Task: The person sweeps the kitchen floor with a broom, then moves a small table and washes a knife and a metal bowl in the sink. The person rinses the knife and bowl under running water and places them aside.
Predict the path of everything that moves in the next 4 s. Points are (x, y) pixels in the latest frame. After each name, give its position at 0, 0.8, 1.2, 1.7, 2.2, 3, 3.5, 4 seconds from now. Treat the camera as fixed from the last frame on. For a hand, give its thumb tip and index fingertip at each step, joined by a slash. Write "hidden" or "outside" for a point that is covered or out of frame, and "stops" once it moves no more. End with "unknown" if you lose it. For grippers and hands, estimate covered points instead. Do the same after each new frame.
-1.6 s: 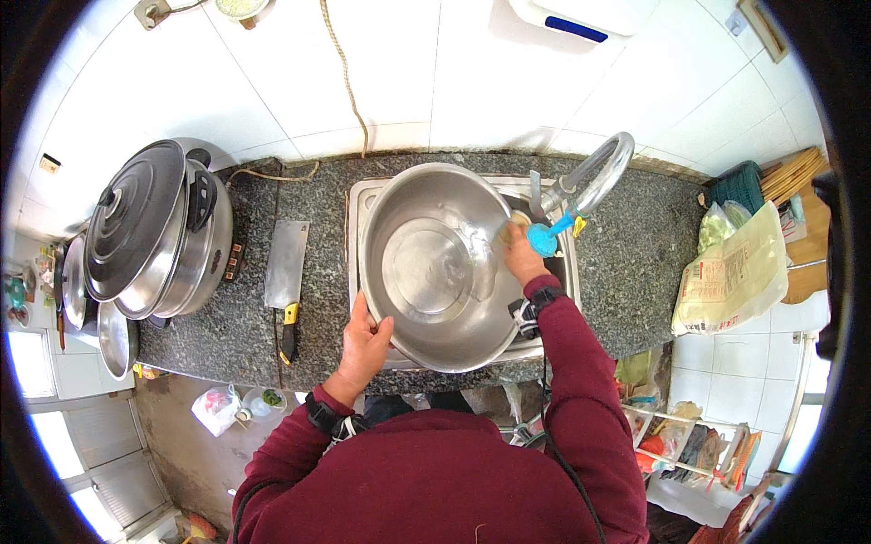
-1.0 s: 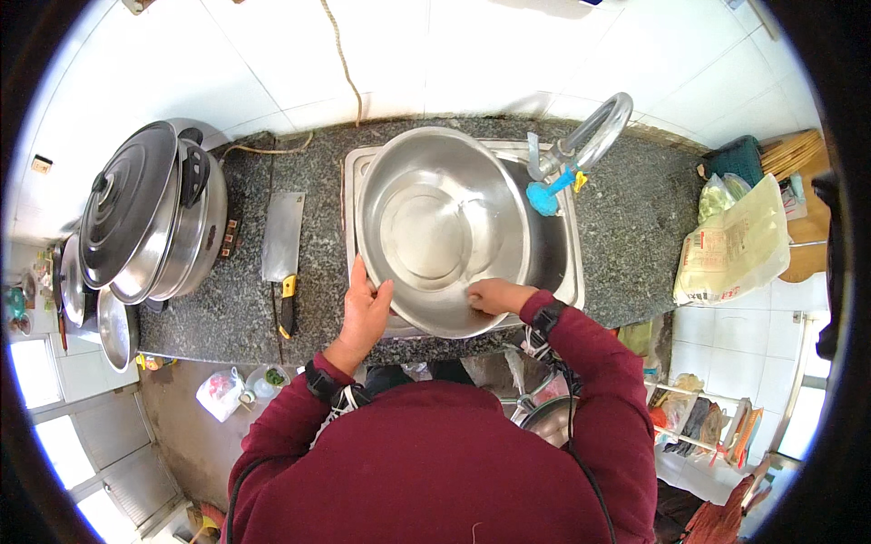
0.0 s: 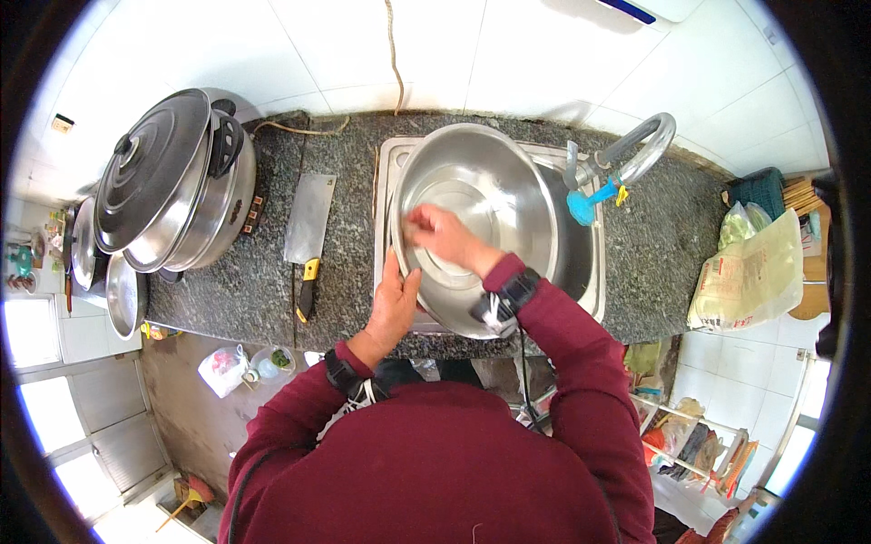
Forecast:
large stainless steel bowl: (474, 228) (472, 229) (480, 231) (470, 268) (483, 270) (474, 261) (480, 240) (489, 240)
round beige scrubbing sponge: (410, 227) (501, 254) (541, 279) (535, 275) (561, 275) (554, 272) (548, 261) (555, 248)
left hand: (416, 273)/(401, 242) (427, 304)/(418, 260) (424, 309)/(426, 297) (511, 271)/(485, 243) (491, 287)/(469, 261) (427, 342)/(432, 339) (436, 321)/(435, 319) (456, 341)/(459, 322)
right hand: (406, 229)/(405, 225) (513, 258)/(514, 255) (547, 288)/(546, 286) (552, 287)/(544, 285) (571, 286)/(564, 282) (562, 284)/(558, 279) (551, 274)/(552, 267) (563, 266)/(566, 257)

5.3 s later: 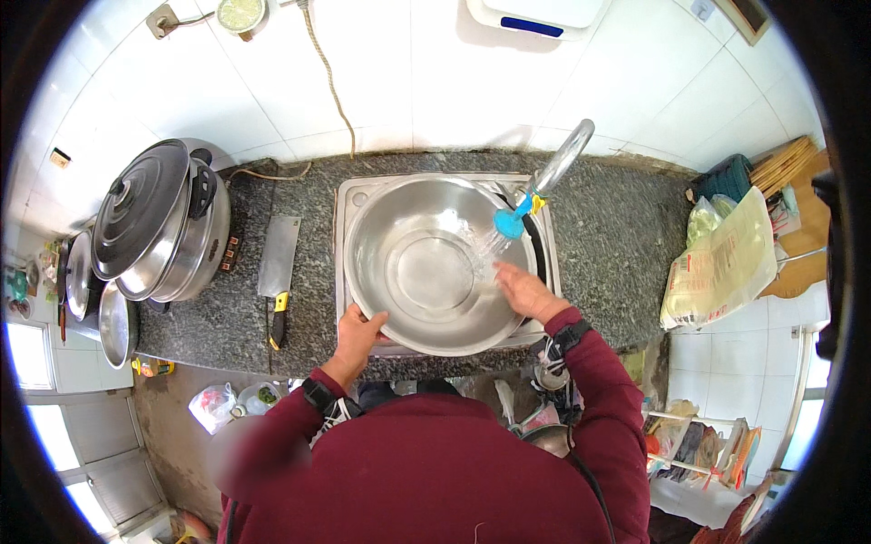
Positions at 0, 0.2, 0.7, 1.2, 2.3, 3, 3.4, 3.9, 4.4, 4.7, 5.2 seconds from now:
large stainless steel bowl: (438, 265) (432, 259) (414, 257) stops
left hand: (385, 315)/(382, 305) (372, 301)/(371, 285) (347, 272)/(351, 258) (368, 293)/(358, 291) (384, 322)/(378, 319) (363, 303)/(365, 310) (369, 311)/(368, 312) (371, 315)/(372, 317) (369, 306)/(368, 311) (363, 292)/(357, 296) (366, 302)/(363, 301)
right hand: (501, 283)/(499, 273) (481, 319)/(477, 313) (455, 342)/(450, 335) (441, 343)/(437, 335) (440, 340)/(434, 330) (474, 307)/(469, 299) (454, 325)/(449, 317) (449, 325)/(443, 318) (460, 325)/(459, 316) (441, 338)/(439, 331) (442, 341)/(438, 334)

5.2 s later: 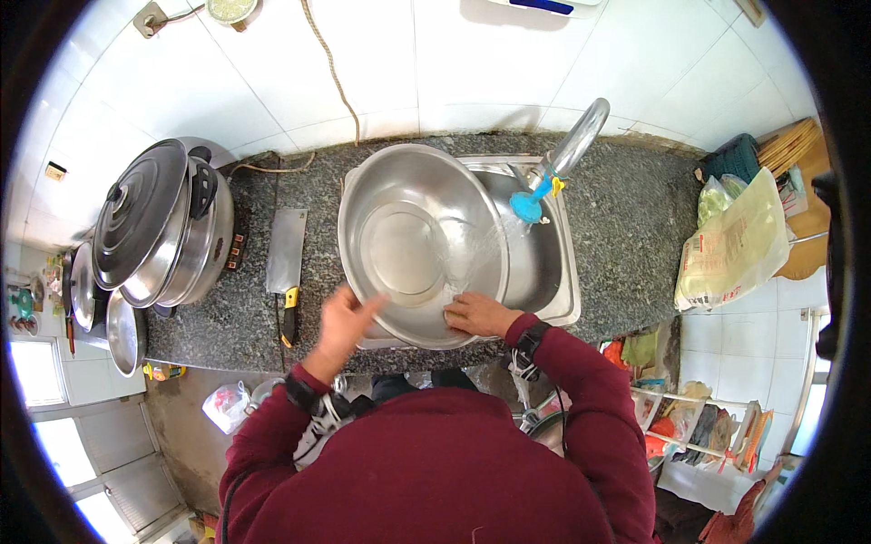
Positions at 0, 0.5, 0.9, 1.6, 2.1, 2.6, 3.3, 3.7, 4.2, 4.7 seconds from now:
large stainless steel bowl: (423, 246) (425, 243) (407, 240) (407, 243) (424, 244) (433, 245) (476, 277) (516, 288) (547, 289) (614, 309)
round beige scrubbing sponge: hidden hidden hidden hidden (536, 252) (607, 232) stops
left hand: (380, 294)/(377, 293) (380, 302)/(385, 301) (380, 303)/(383, 300) (380, 303)/(383, 303) (375, 301)/(378, 303) (363, 290)/(345, 275) (404, 313)/(404, 303) (469, 333)/(471, 325) (504, 329)/(502, 333) (532, 299)/(528, 283)
right hand: (458, 329)/(454, 322) (473, 284)/(475, 282) (459, 270)/(460, 269) (478, 283)/(478, 280) (546, 254)/(547, 247) (510, 277)/(517, 277) (550, 309)/(572, 294) (590, 270)/(608, 258) (607, 274)/(629, 257) (692, 380)/(704, 373)

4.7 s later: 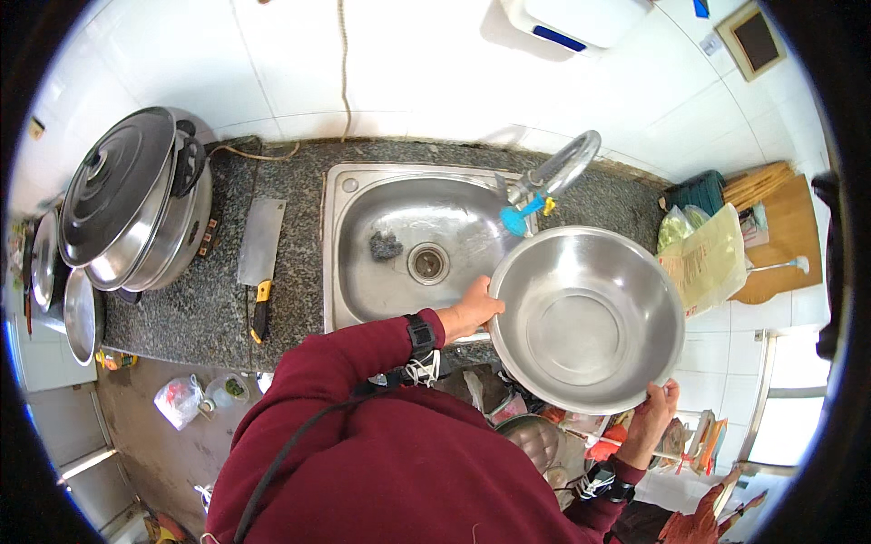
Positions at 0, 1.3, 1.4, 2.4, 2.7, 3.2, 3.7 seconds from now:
large stainless steel bowl: (585, 320) (623, 226) stops
left hand: (503, 307)/(500, 292) (469, 226)/(478, 226) (469, 226)/(478, 227) (437, 239)/(434, 233) (475, 226)/(482, 229) (485, 241)/(485, 248) (483, 234)/(490, 231)
right hand: (654, 384)/(665, 379) (615, 276)/(613, 273) (616, 274)/(614, 271) (505, 244)/(506, 234) (473, 236)/(469, 225) (461, 251)/(461, 235) (487, 239)/(473, 229)

